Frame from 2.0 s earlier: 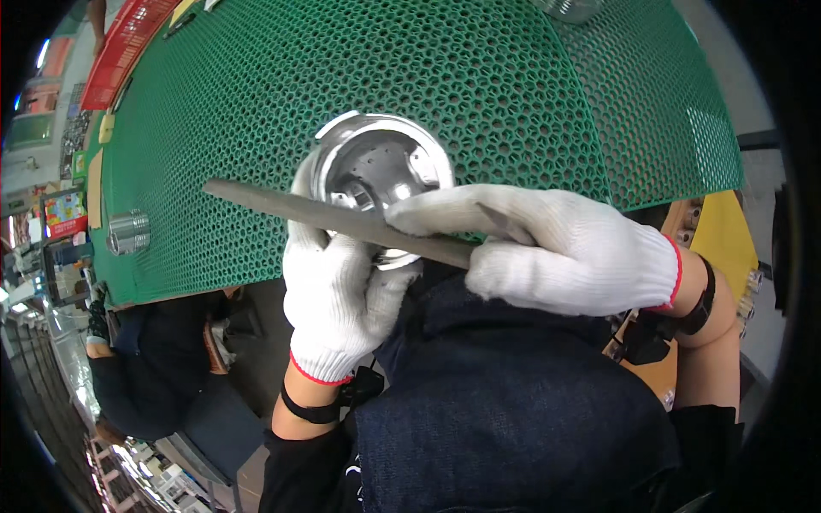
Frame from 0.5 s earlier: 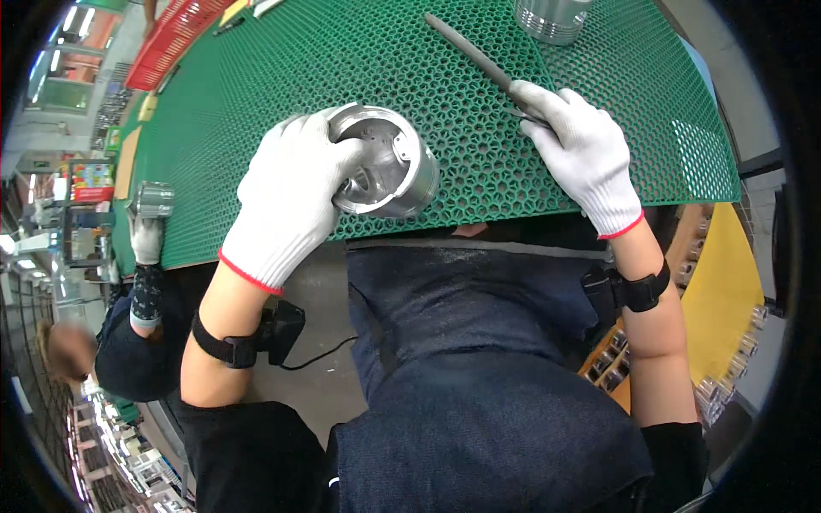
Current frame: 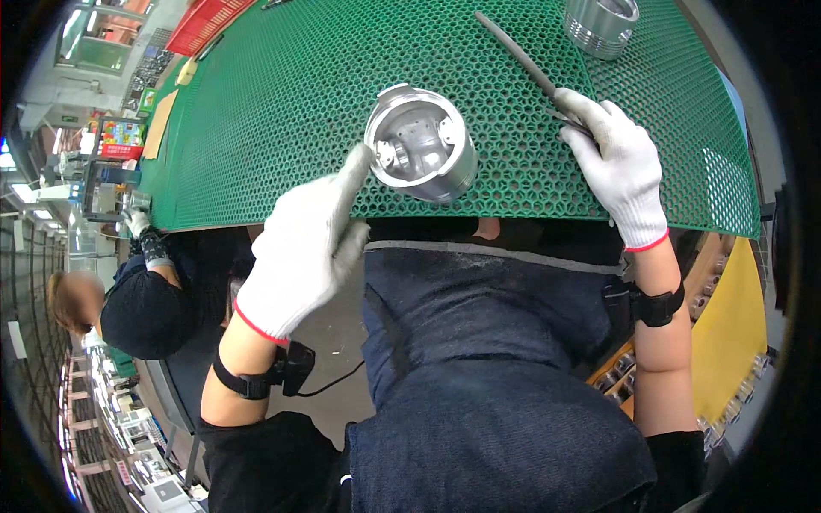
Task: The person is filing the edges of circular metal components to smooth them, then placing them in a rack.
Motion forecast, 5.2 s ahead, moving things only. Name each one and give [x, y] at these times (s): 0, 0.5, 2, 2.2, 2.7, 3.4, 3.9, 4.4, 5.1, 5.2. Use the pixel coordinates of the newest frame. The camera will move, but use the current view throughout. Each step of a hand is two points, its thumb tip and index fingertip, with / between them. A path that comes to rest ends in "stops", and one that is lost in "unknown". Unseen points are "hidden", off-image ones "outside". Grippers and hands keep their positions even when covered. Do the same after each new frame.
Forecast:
silver metal piston: [600, 24] [600, 24] [566, 37] [438, 109] [391, 159] [382, 146] [403, 129] [401, 145] [408, 159] [406, 156]
long flat metal file: [529, 65] [533, 62] hidden [536, 80] stops
small metal deburring scraper: [572, 123] [584, 123] [549, 138] [543, 148] [526, 174] [498, 215] [528, 187] [553, 162] stops
left hand: [354, 232]/[362, 147] [365, 249]/[389, 193] [529, 55]/[529, 28] [407, 139]/[410, 105] [380, 150]/[381, 138] [429, 259]/[399, 207] [426, 203]/[423, 177] [388, 202]/[408, 146] [369, 176]/[412, 124] [364, 217]/[382, 126]
right hand: [567, 130]/[562, 95] [581, 132]/[572, 97] [564, 153]/[568, 131] [595, 128]/[585, 103] [483, 166]/[454, 144] [522, 219]/[497, 207] [507, 187]/[485, 166] [556, 172]/[531, 155] stops

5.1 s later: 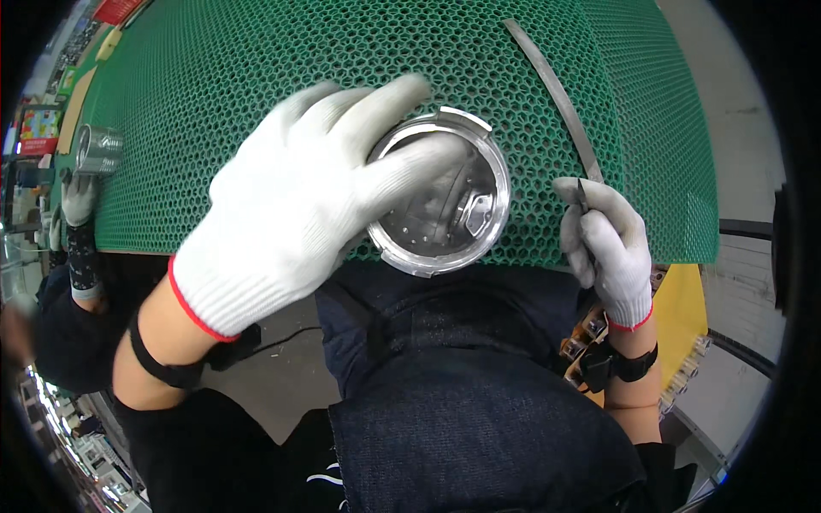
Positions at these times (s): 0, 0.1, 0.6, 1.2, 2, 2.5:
silver metal piston: [437, 192] [439, 190] [442, 204] [465, 187] [436, 209] [455, 163]
left hand: [362, 198]/[442, 142] [350, 249]/[401, 138] [358, 438]/[420, 317] [438, 194]/[455, 182] [445, 349]/[424, 231] [448, 248]/[428, 207]
right hand: [586, 214]/[556, 186] [583, 211]/[555, 185] [570, 154]/[584, 118] [589, 166]/[591, 129] unknown

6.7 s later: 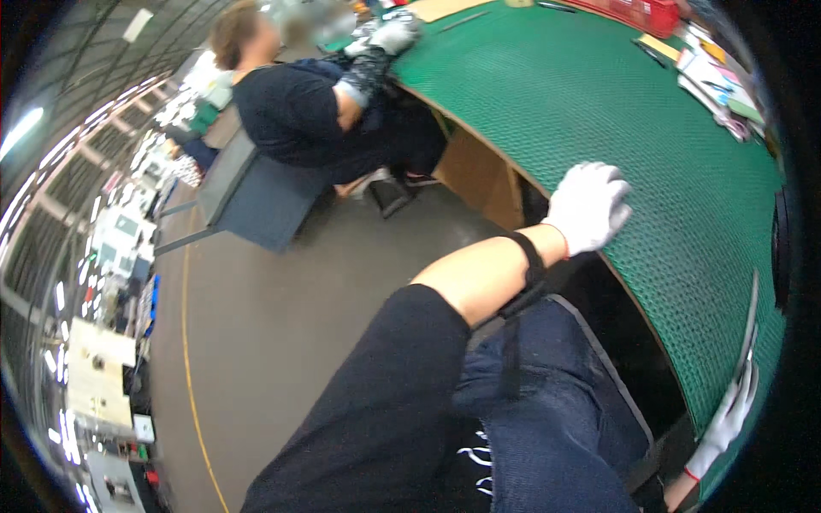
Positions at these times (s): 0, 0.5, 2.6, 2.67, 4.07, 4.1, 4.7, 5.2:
left hand: [628, 212]/[626, 192] [631, 216]/[629, 192] [281, 377]/[290, 381] [280, 377]/[289, 381] [130, 455]/[127, 492] [129, 476]/[126, 509] unknown
right hand: [738, 391]/[753, 369] [664, 373]/[680, 335] [540, 220]/[543, 217] [452, 165]/[462, 164] outside unknown

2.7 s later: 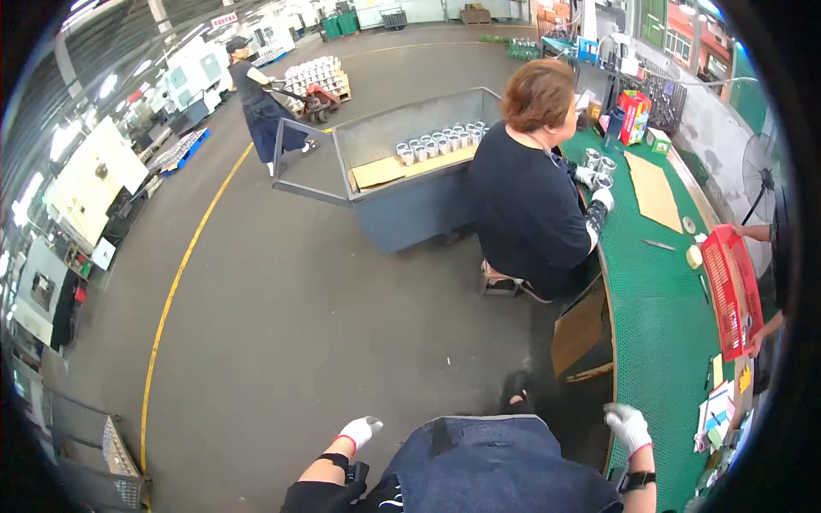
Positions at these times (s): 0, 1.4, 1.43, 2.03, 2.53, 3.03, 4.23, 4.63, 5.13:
left hand: [382, 422]/[377, 420] outside outside outside outside outside outside outside outside
right hand: [606, 421]/[606, 413] outside outside outside outside outside [140, 506]/outside [143, 506]/outside [88, 451]/[95, 486]

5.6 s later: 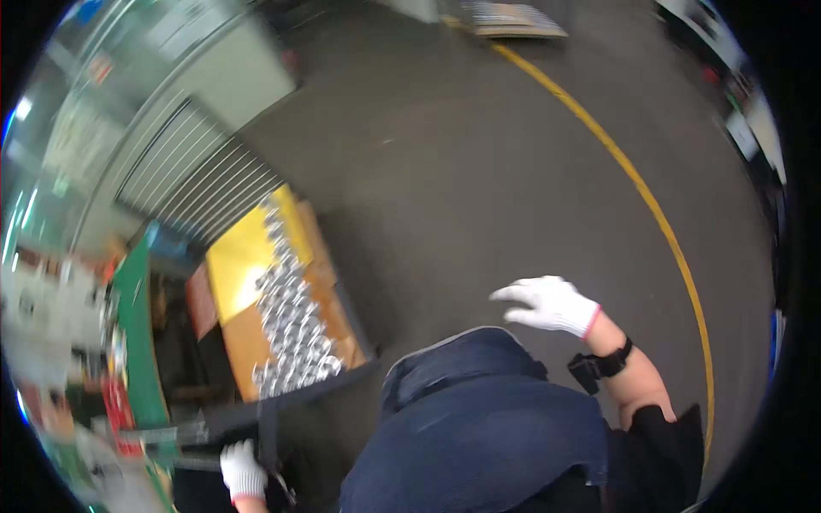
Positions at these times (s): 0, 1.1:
left hand: [262, 463]/[252, 449] [565, 241]/[575, 242]
right hand: [504, 317]/[491, 297] [571, 440]/[572, 440]

